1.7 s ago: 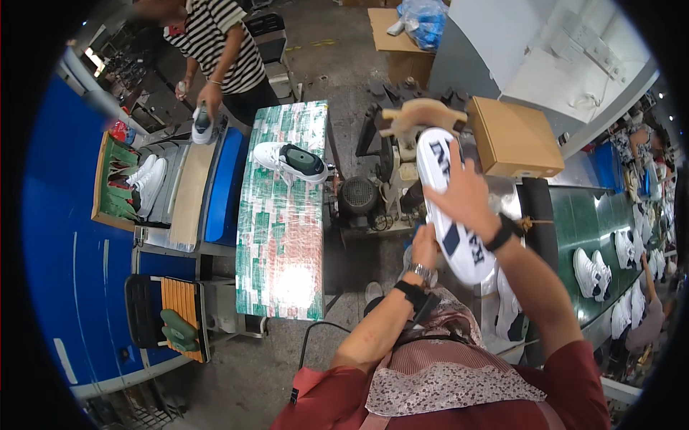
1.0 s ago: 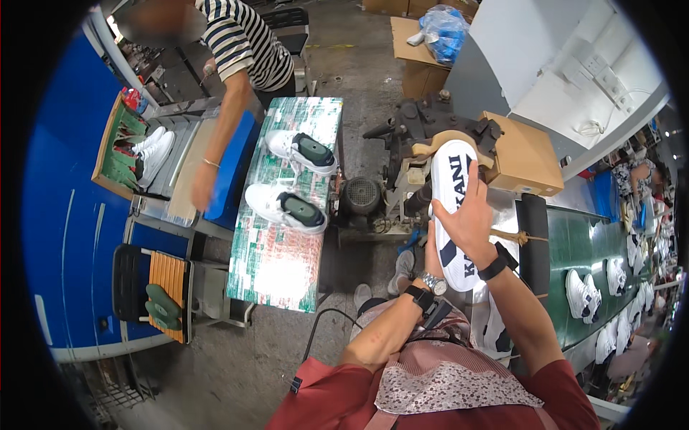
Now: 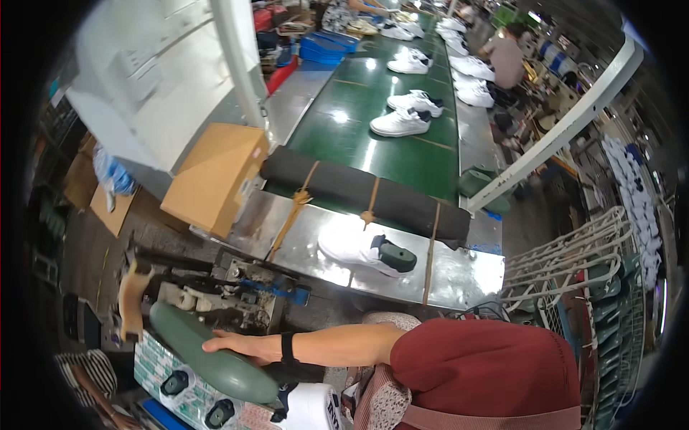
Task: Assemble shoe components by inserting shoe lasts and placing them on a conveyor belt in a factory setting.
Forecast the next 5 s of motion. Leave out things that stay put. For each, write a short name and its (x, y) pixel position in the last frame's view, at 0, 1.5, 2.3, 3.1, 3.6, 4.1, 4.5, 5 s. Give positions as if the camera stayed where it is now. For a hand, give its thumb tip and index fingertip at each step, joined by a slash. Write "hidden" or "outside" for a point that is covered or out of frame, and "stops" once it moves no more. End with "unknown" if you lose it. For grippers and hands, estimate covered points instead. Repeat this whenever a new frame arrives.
white sneaker with navy trim: (310, 408) (302, 226) stops
white sneaker with navy trim: (361, 248) (368, 254) (296, 284) (225, 321) (227, 327) (229, 325) (230, 319) (233, 305)
green shoe last: (212, 354) (481, 131) hidden hidden hidden hidden hidden hidden
green shoe last: (394, 256) (403, 245) hidden hidden hidden hidden hidden hidden
left hand: (294, 401)/(295, 399) (357, 282)/(364, 250) (279, 298)/(293, 286) (220, 346)/(230, 311) (233, 354)/(240, 319) (238, 354)/(247, 321) (243, 348)/(255, 317) (240, 342)/(254, 312)
right hand: (206, 347)/(208, 334) (486, 162)/(492, 154) (292, 281)/(286, 230) (203, 340)/(174, 291) (212, 343)/(181, 294) (213, 344)/(195, 294) (213, 340)/(193, 294) (152, 317)/(160, 301)

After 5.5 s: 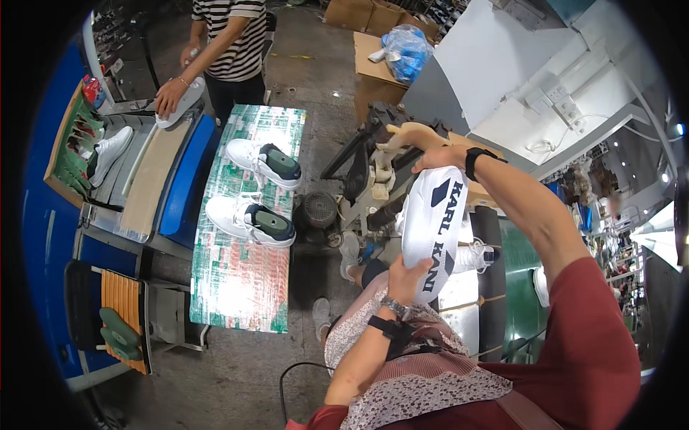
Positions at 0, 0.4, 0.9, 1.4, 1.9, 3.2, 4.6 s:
white sneaker with navy trim: (474, 257) (474, 257) (474, 257) (474, 257) (474, 257) (528, 308) (531, 306)
white sneaker with navy trim: (433, 231) (401, 275) (323, 328) (443, 219) (451, 225) (508, 300) (519, 308)
green shoe last: hidden (417, 213) (458, 273) (474, 380) (452, 383) (533, 353) hidden
left hand: (430, 265)/(422, 254) (380, 326)/(365, 292) (326, 367)/(309, 347) (433, 254)/(438, 223) (463, 234)/(473, 220) (525, 318)/(527, 317) (255, 240)/(254, 206)
right hand: (413, 178)/(404, 161) (426, 218)/(412, 224) (459, 306)/(457, 258) (458, 389)/(475, 389) (444, 385)/(455, 393) (529, 361)/(537, 358) (413, 304)/(413, 297)

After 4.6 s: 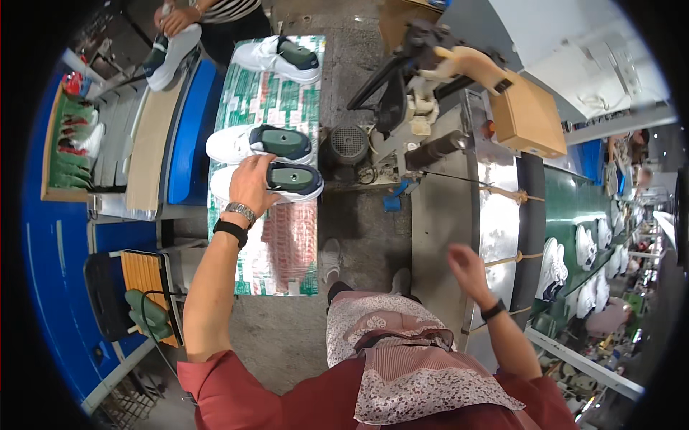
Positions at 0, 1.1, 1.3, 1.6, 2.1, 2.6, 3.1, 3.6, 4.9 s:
white sneaker with navy trim: (266, 183) (262, 242) (283, 250) (424, 235) (514, 257) (495, 191) (478, 175) (482, 186) (487, 181)
white sneaker with navy trim: (258, 144) (350, 205) (456, 245) (506, 264) (513, 262) stops
green shoe last: (291, 178) (289, 250) (302, 243) (405, 229) (490, 210) hidden hidden hidden hidden
green shoe last: (283, 141) (385, 205) (489, 267) (510, 291) stops
left hand: (274, 195)/(269, 156) (269, 266)/(268, 229) (290, 265)/(274, 233) (394, 257)/(374, 225) (490, 239)/(463, 222) (470, 167)/(445, 164) (441, 154)/(457, 157) (440, 184)/(469, 178) (483, 216)/(481, 197)
right hand: (454, 263)/(455, 254) (381, 221)/(394, 203) (480, 274)/(486, 265) (510, 287)/(517, 283) (530, 252)/(498, 220) (510, 170)/(512, 148) (468, 150)/(500, 129) (466, 170)/(503, 144) (449, 105)/(457, 102)

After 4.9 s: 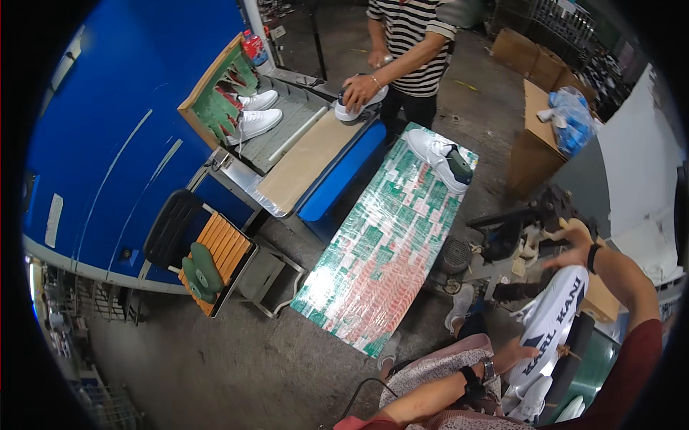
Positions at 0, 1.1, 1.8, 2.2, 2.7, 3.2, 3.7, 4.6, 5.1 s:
white sneaker with navy trim: (549, 326) (542, 323) (545, 324) (523, 347) (428, 381) (549, 364) (554, 363) stops
white sneaker with navy trim: (533, 400) (533, 400) (533, 400) (533, 400) (533, 400) (533, 400) (532, 403) (551, 417) (519, 410)
green shoe last: hidden hidden hidden (558, 292) (529, 302) outside outside stops
green shoe last: (521, 428) (521, 428) (521, 428) (521, 428) (521, 428) (521, 428) (523, 422) (579, 397) hidden
left hand: (535, 350)/(539, 337) (536, 343)/(518, 328) (531, 349)/(521, 327) (492, 372)/(495, 340) (378, 390)/(380, 365) (512, 370)/(528, 349) (514, 374)/(532, 365) (552, 404)/(548, 396) (565, 387)/(544, 384)
right hand: (549, 258)/(554, 257) (567, 262)/(558, 244) (575, 276)/(577, 279) (555, 297)/(557, 302) (542, 305)/(530, 296) outside (507, 422)/(520, 422) (552, 422)/(564, 408) (520, 412)/(542, 388)

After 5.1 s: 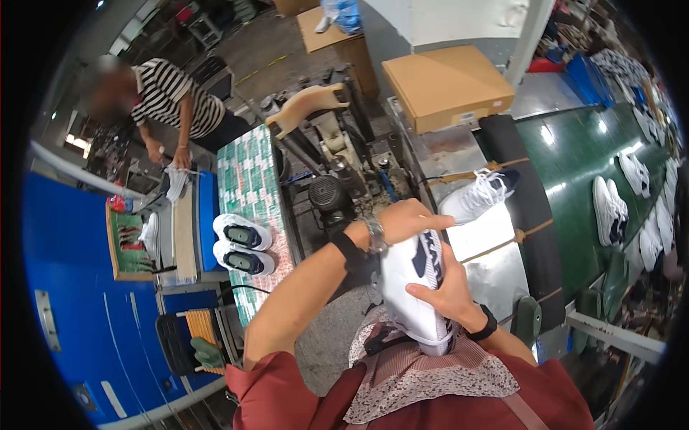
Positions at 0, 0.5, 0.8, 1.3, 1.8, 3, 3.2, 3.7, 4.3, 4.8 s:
white sneaker with navy trim: (418, 285) (404, 285) (382, 285) (386, 210) (371, 171) (369, 191) (366, 186) (365, 184) (364, 188) (366, 191)
left hand: (451, 222)/(432, 236) (419, 236)/(401, 214) (391, 210)/(394, 242) (354, 209)/(354, 200) (337, 179)/(367, 174) (348, 215)/(380, 203) (350, 211)/(384, 199) (356, 214)/(381, 201) (361, 221)/(378, 207) (365, 227)/(381, 215)
right hand: (411, 288)/(433, 242) (396, 285)/(415, 242) (373, 289)/(389, 245) (363, 194)/(382, 168) (323, 161)/(356, 132) (340, 182)/(369, 147) (336, 178)/(364, 143) (335, 176)/(361, 143) (335, 181)/(368, 145) (338, 185)/(372, 145)

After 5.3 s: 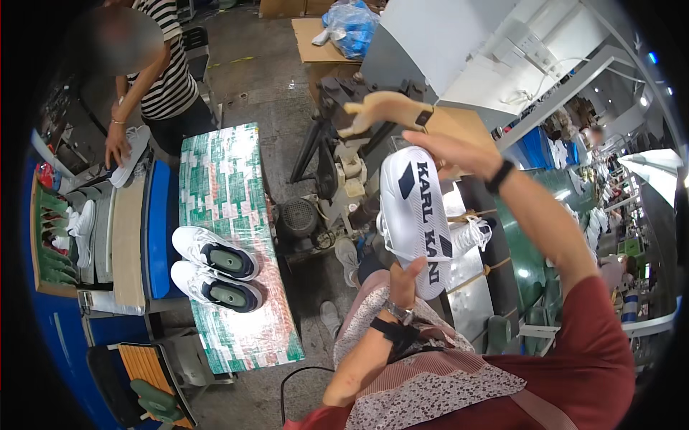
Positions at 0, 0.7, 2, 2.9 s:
white sneaker with navy trim: (415, 220) (419, 212) (428, 187) (446, 215)
green shoe last: hidden hidden (495, 297) (480, 344)
left hand: (421, 260)/(425, 250) (426, 251)/(404, 250) (425, 225)/(430, 200) (469, 226)/(469, 212)
right hand: (403, 143)/(409, 162) (389, 162)/(358, 147) (484, 322)/(509, 304) (478, 339)/(484, 336)

